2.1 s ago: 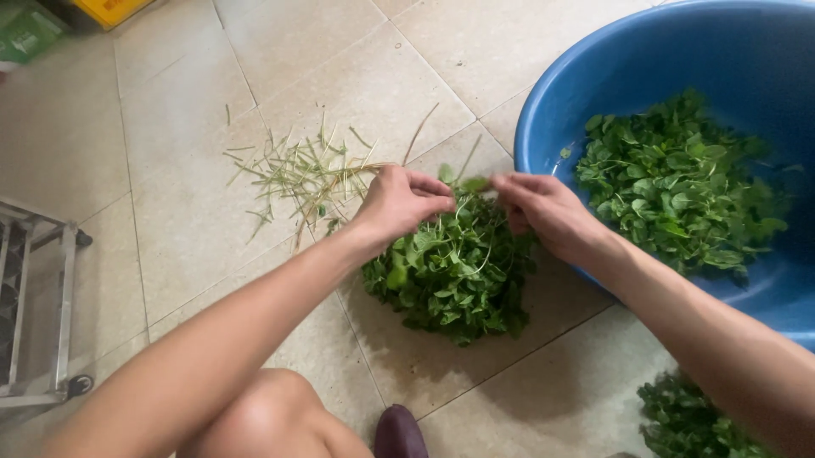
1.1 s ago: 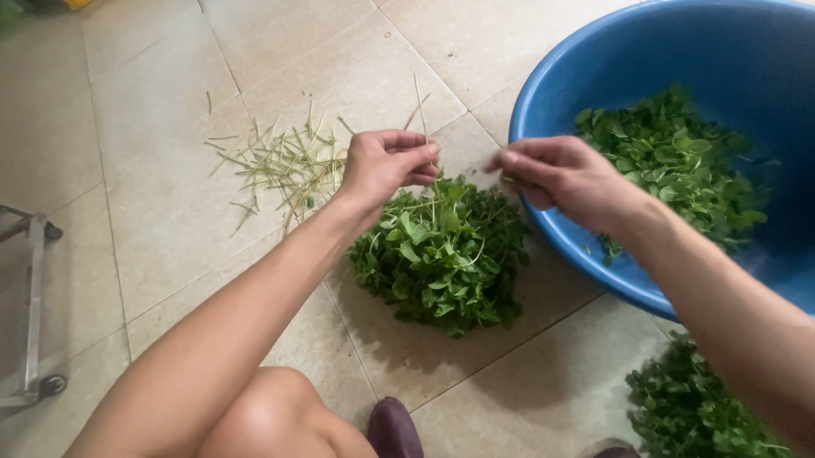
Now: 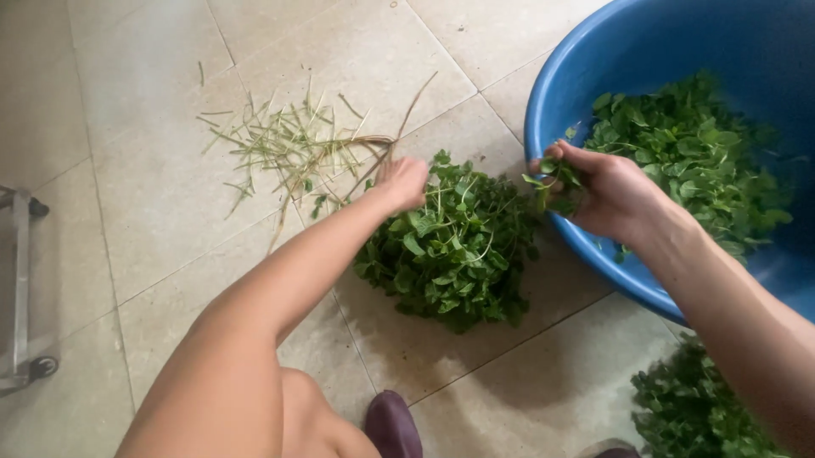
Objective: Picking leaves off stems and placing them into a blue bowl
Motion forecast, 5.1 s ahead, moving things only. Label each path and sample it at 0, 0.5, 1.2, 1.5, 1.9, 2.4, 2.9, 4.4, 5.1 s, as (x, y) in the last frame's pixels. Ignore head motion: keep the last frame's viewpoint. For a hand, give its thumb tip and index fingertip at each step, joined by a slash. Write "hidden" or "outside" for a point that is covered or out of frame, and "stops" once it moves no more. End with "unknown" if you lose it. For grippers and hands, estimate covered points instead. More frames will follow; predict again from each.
leafy herb sprig: hidden hidden (481, 139) (488, 145) (483, 143) (481, 150) (454, 119) hidden hidden
leafy herb sprig: hidden hidden hidden hidden hidden hidden hidden (452, 125) (452, 196)
handful of herb leaves: (556, 184) (565, 194) hidden hidden hidden hidden hidden (546, 186) (599, 197)
left hand: (416, 197)/(418, 195) (414, 189)/(411, 188) (484, 124)/(478, 105) (490, 117)/(476, 101) (483, 124)/(470, 110) (480, 127)/(476, 114) (440, 95)/(435, 92) (449, 147)/(444, 137) (461, 182)/(465, 182)
right hand: (559, 139)/(555, 153) (550, 136)/(541, 151) (479, 155)/(473, 173) (496, 155)/(486, 180) (517, 135)/(502, 141) (489, 155)/(490, 177) (491, 167)/(479, 179) (516, 140)/(512, 149) (555, 182)/(554, 195)

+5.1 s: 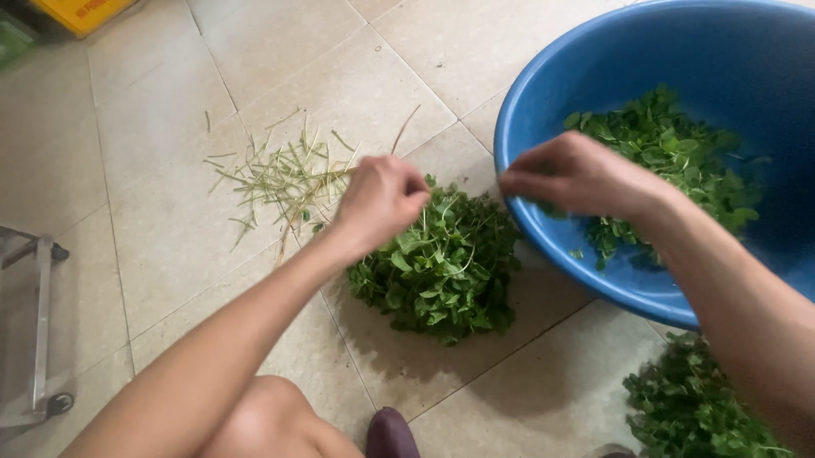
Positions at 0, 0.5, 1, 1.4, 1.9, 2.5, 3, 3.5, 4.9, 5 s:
leafy herb sprig: (424, 210) (430, 181) (427, 157) (424, 152) (384, 103) hidden hidden hidden hidden hidden
leafy herb sprig: hidden hidden hidden hidden hidden hidden (429, 161) (463, 187) (425, 184) (423, 180)
handful of herb leaves: (548, 201) (524, 196) (502, 192) (485, 189) (496, 205) (525, 219) (509, 208) (504, 201) (538, 192) (542, 182)
left hand: (431, 197)/(435, 197) (431, 150)/(421, 156) (415, 130)/(412, 137) (418, 134)/(410, 134) (401, 122)/(401, 126) (389, 224)/(377, 219) (415, 183)/(421, 179) (452, 194)/(461, 189) (426, 186)/(423, 183) (429, 175)/(422, 172)
right hand: (508, 191)/(510, 202) (448, 195)/(442, 195) (449, 193)/(448, 190) (462, 164)/(459, 168) (476, 172)/(465, 179) (500, 183)/(493, 189) (469, 167)/(469, 171) (455, 173)/(463, 168) (500, 166)/(503, 183) (518, 138)/(514, 155)

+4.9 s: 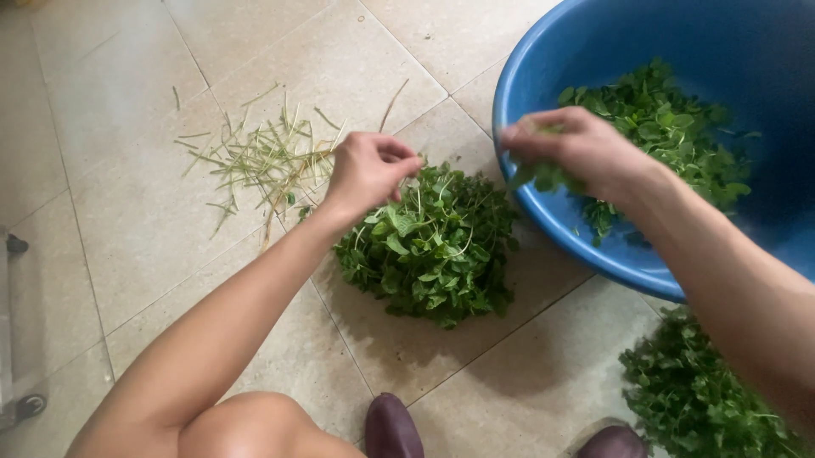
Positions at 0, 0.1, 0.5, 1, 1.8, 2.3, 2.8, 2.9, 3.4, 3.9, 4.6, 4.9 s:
leafy herb sprig: (420, 165) (417, 161) (457, 173) (438, 137) hidden hidden hidden hidden hidden hidden hidden hidden
leafy herb sprig: hidden hidden hidden hidden hidden (461, 147) (482, 176) (482, 172) (436, 146) (451, 146) hidden hidden
handful of herb leaves: (542, 172) (548, 161) (495, 205) (482, 181) (531, 179) (551, 182) (509, 172) (511, 178) (528, 189) (493, 178) (549, 181) (558, 186)
left hand: (422, 167)/(418, 164) (425, 156)/(415, 153) (459, 154)/(458, 151) (432, 121)/(428, 125) (383, 163)/(367, 148) (455, 162)/(454, 157) (477, 177)/(478, 167) (473, 174)/(476, 166) (441, 144)/(440, 143) (456, 142)/(447, 141) (436, 224)/(436, 223) (426, 182)/(427, 171)
right hand: (502, 144)/(504, 162) (523, 113)/(517, 132) (456, 187)/(461, 208) (447, 155)/(442, 155) (501, 144)/(495, 149) (522, 143)/(516, 154) (464, 159)/(465, 145) (471, 166)/(472, 167) (494, 157)/(487, 173) (451, 163)/(453, 171) (525, 139)/(521, 148) (526, 143)/(526, 160)

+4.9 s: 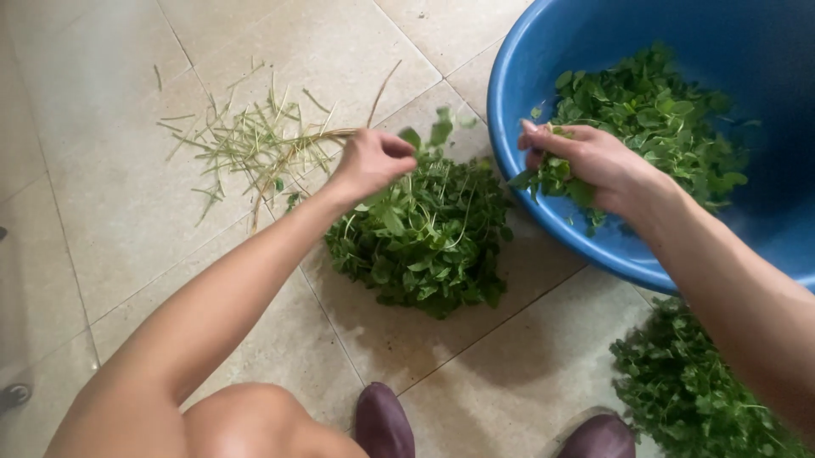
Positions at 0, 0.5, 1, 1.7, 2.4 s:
leafy herb sprig: (428, 142) (450, 142) (450, 152) (456, 151) (450, 144)
handful of herb leaves: (555, 176) (541, 136) (538, 149) (533, 158) (499, 153)
left hand: (419, 169)/(420, 158) (434, 164)/(441, 147) (435, 170)/(445, 154) (439, 170)/(444, 156) (452, 154)/(448, 145)
right hand: (524, 130)/(523, 148) (544, 71)/(514, 89) (504, 141)/(507, 144) (486, 128)/(481, 131) (455, 142)/(452, 134)

